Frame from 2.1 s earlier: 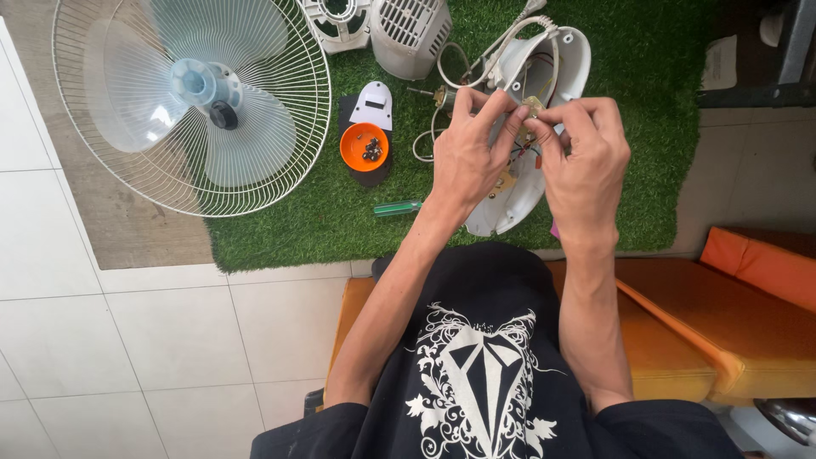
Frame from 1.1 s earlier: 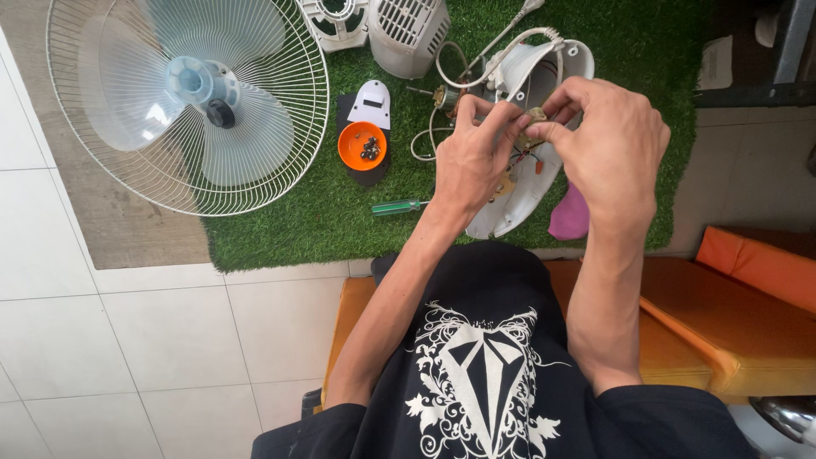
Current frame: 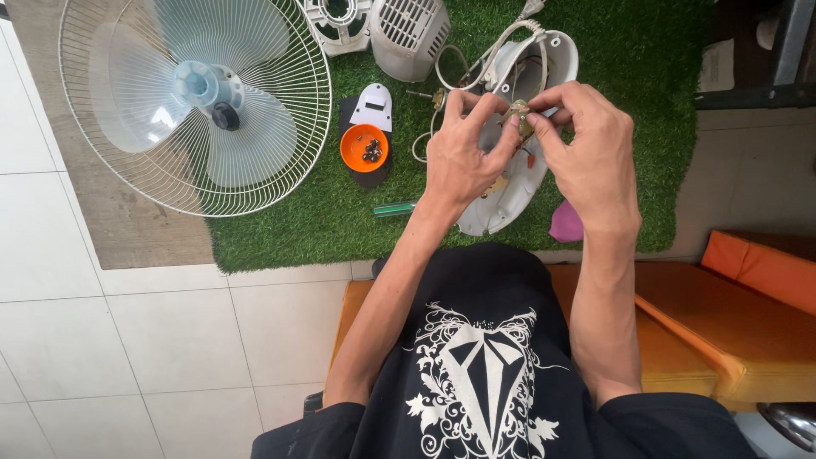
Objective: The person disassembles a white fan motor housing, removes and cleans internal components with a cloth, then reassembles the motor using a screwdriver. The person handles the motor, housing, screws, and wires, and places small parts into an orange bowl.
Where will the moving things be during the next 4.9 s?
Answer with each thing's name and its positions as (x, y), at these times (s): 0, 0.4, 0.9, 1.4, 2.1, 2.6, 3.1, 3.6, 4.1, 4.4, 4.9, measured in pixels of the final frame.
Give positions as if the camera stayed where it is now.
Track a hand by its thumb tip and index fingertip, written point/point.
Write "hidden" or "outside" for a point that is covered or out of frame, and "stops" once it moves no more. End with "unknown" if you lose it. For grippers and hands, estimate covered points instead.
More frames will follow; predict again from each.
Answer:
green-handled screwdriver: (403, 209) (403, 209) (403, 209) (403, 209) (603, 252) (630, 180) (628, 173) (627, 167) (631, 165) (625, 167) (627, 170)
right hand: (530, 117)/(537, 103) (531, 118)/(538, 108) (480, 243)/(485, 239) (401, 223)/(397, 215) (606, 255)/(632, 230) (620, 181)/(671, 168) (618, 172)/(668, 158) (617, 169)/(668, 154) (623, 168)/(673, 150) (615, 169)/(665, 157) (619, 170)/(666, 158)

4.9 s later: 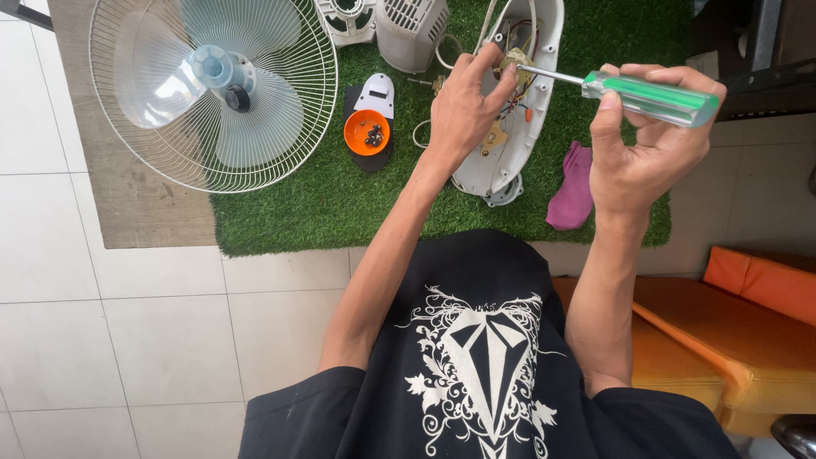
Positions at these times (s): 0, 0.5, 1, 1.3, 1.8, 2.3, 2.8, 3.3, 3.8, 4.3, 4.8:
green-handled screwdriver: (617, 89) (602, 93) (597, 65) (609, 78) (584, 73) (584, 64) (586, 66) (600, 77) (609, 88) (637, 98) (637, 94)
right hand: (609, 88)/(653, 73) (580, 88)/(643, 74) (600, 79)/(602, 44) (583, 75)/(623, 43) (567, 79)/(605, 54) (566, 62)/(613, 34) (568, 73)/(607, 39) (593, 86)/(619, 40) (595, 87)/(625, 59) (631, 99)/(658, 71) (617, 90)/(657, 71)

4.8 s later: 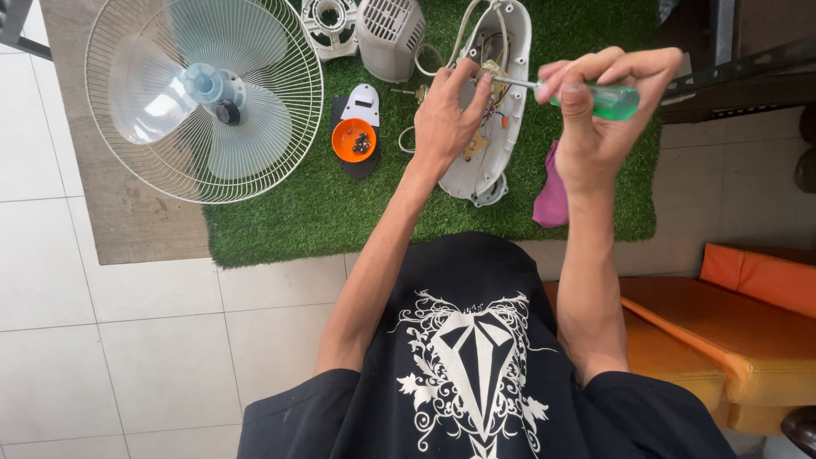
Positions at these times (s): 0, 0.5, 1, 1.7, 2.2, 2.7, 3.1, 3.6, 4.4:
white plastic fan housing: (492, 102) (495, 101) (501, 100) (502, 99) (495, 95) (488, 99) (476, 95) stops
green-handled screwdriver: (571, 94) (569, 79) (558, 62) (567, 17) (599, 35) (586, 93) (548, 84) (518, 58) (518, 58)
pink cloth: (551, 191) (551, 191) (551, 191) (551, 191) (551, 191) (551, 191) (551, 191) (569, 151) hidden
yellowish wired switch component: (492, 78) (495, 78) (501, 75) (502, 76) (497, 75) (487, 82) (476, 75) stops
left hand: (488, 80)/(477, 76) (491, 86)/(481, 76) (500, 86)/(489, 69) (499, 91)/(491, 73) (492, 76)/(486, 70) (485, 79)/(448, 67) (465, 67)/(435, 60) (459, 70)/(432, 48) (463, 74)/(445, 44)
right hand: (574, 93)/(611, 74) (575, 87)/(600, 58) (606, 86)/(624, 60) (623, 71)/(644, 35) (680, 72)/(694, 64) (583, 102)/(592, 96) (519, 137)/(512, 126) (537, 172)/(570, 151) (518, 70)/(527, 31)

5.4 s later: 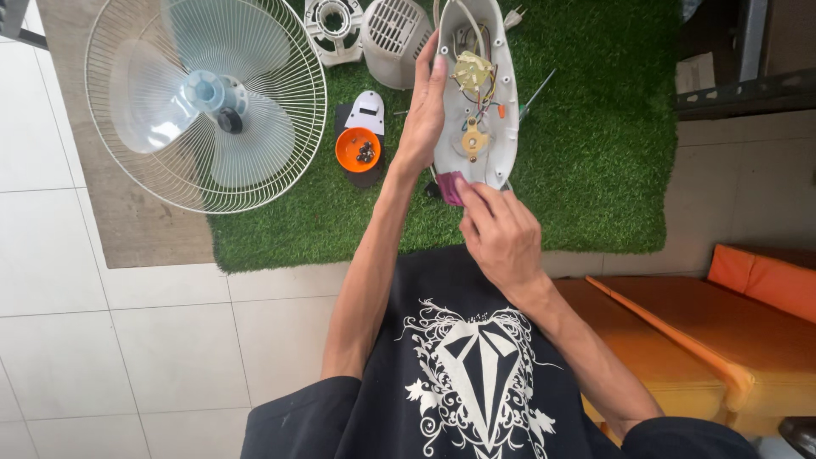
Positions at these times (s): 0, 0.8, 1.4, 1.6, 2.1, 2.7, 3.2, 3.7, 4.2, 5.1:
white plastic fan housing: (476, 96) (481, 95) (482, 100) (481, 103) (481, 103) (477, 105) (478, 108) (473, 110) (478, 109) (488, 109)
green-handled screwdriver: (529, 103) (529, 103) (529, 103) (529, 103) (529, 103) (529, 103) (529, 103) (529, 103) (541, 74) outside
pink cloth: (450, 187) (422, 126) (384, 41) hidden hidden hidden outside (561, 123) (581, 127) (581, 127)
yellowish wired switch component: (472, 71) (480, 82) (482, 87) (484, 88) (481, 88) (479, 91) (481, 95) (477, 98) (480, 96) (489, 96)
left hand: (438, 64)/(437, 30) (437, 70)/(447, 43) (442, 70)/(452, 37) (443, 72)/(451, 38) (443, 70)/(451, 36) (445, 76)/(455, 41) (443, 77)/(453, 45) (473, 96)/(449, 54) (472, 94)/(450, 60) (489, 103)/(461, 57)
right hand: (468, 212)/(461, 180) (443, 145)/(453, 141) (451, 148)/(457, 137) (511, 40)/(527, 15) (483, 46)/(485, 30) (491, 54)/(488, 31) (548, 58)/(547, 47) (550, 146)/(561, 127) (511, 119)/(520, 106) (569, 155)/(595, 142)

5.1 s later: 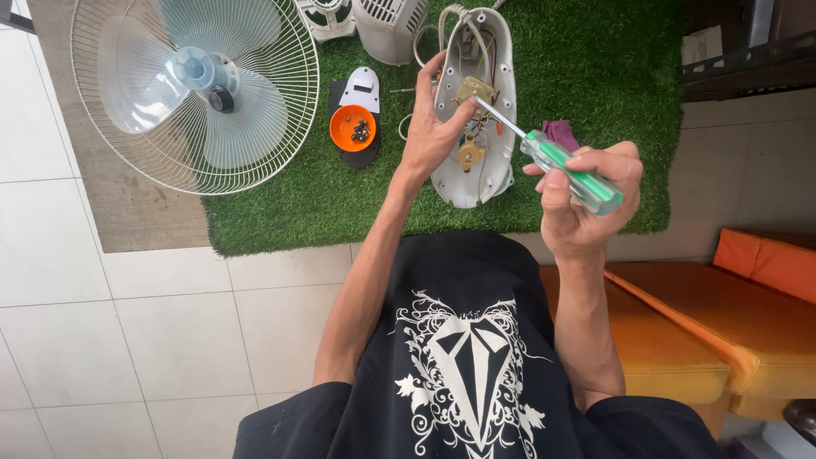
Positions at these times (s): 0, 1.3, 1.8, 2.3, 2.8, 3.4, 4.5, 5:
white plastic fan housing: (474, 110) (486, 112) (490, 117) (489, 115) (490, 115) (490, 113) (482, 114) (485, 105)
green-handled screwdriver: hidden hidden hidden (478, 212) (494, 179) (517, 224) hidden (468, 266)
yellowish wired switch component: (476, 96) (490, 97) (492, 103) (489, 100) (491, 98) (492, 94) (484, 96) (485, 86)
left hand: (475, 104)/(445, 54) (487, 105)/(440, 51) (500, 119)/(496, 79) (501, 109)/(496, 71) (502, 108)/(496, 75) (503, 105)/(497, 75) (492, 104)/(486, 74) (494, 92)/(485, 62)
right hand: (552, 172)/(580, 156) (537, 177)/(561, 145) (561, 167)/(579, 120) (562, 159)/(575, 99) (561, 123)/(565, 78) (582, 143)/(598, 80) (552, 151)/(575, 121) (531, 155)/(565, 130)

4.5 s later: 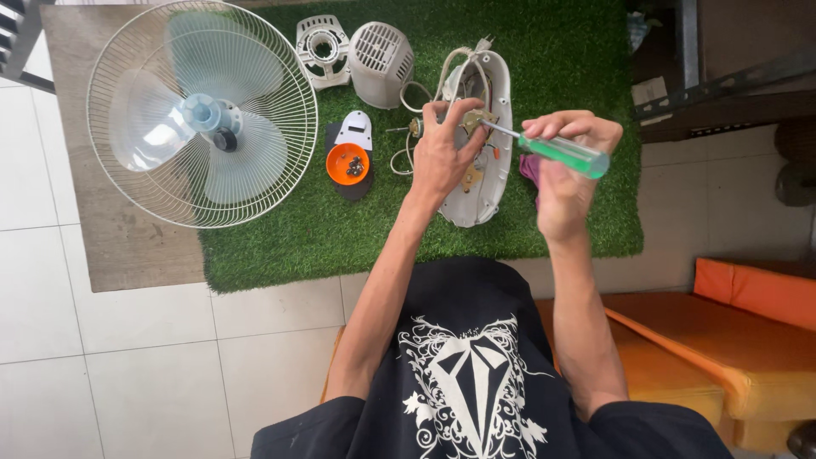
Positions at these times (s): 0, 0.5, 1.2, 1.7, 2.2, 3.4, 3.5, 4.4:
green-handled screwdriver: (546, 147) (535, 154) (605, 163) (528, 172) (526, 169) (514, 179) (513, 179) (508, 176)
left hand: (484, 129)/(478, 103) (485, 119)/(477, 93) (490, 121)/(476, 98) (477, 106)/(468, 102) (485, 121)/(475, 109) (466, 137)/(467, 121) (467, 137)/(467, 118) (470, 120)/(459, 104)
right hand: (542, 156)/(559, 132) (524, 163)/(552, 140) (631, 137)/(637, 138) (503, 164)/(509, 171) (504, 160)/(511, 172) (490, 173)/(498, 176) (489, 173)/(498, 174) (480, 166)/(495, 167)

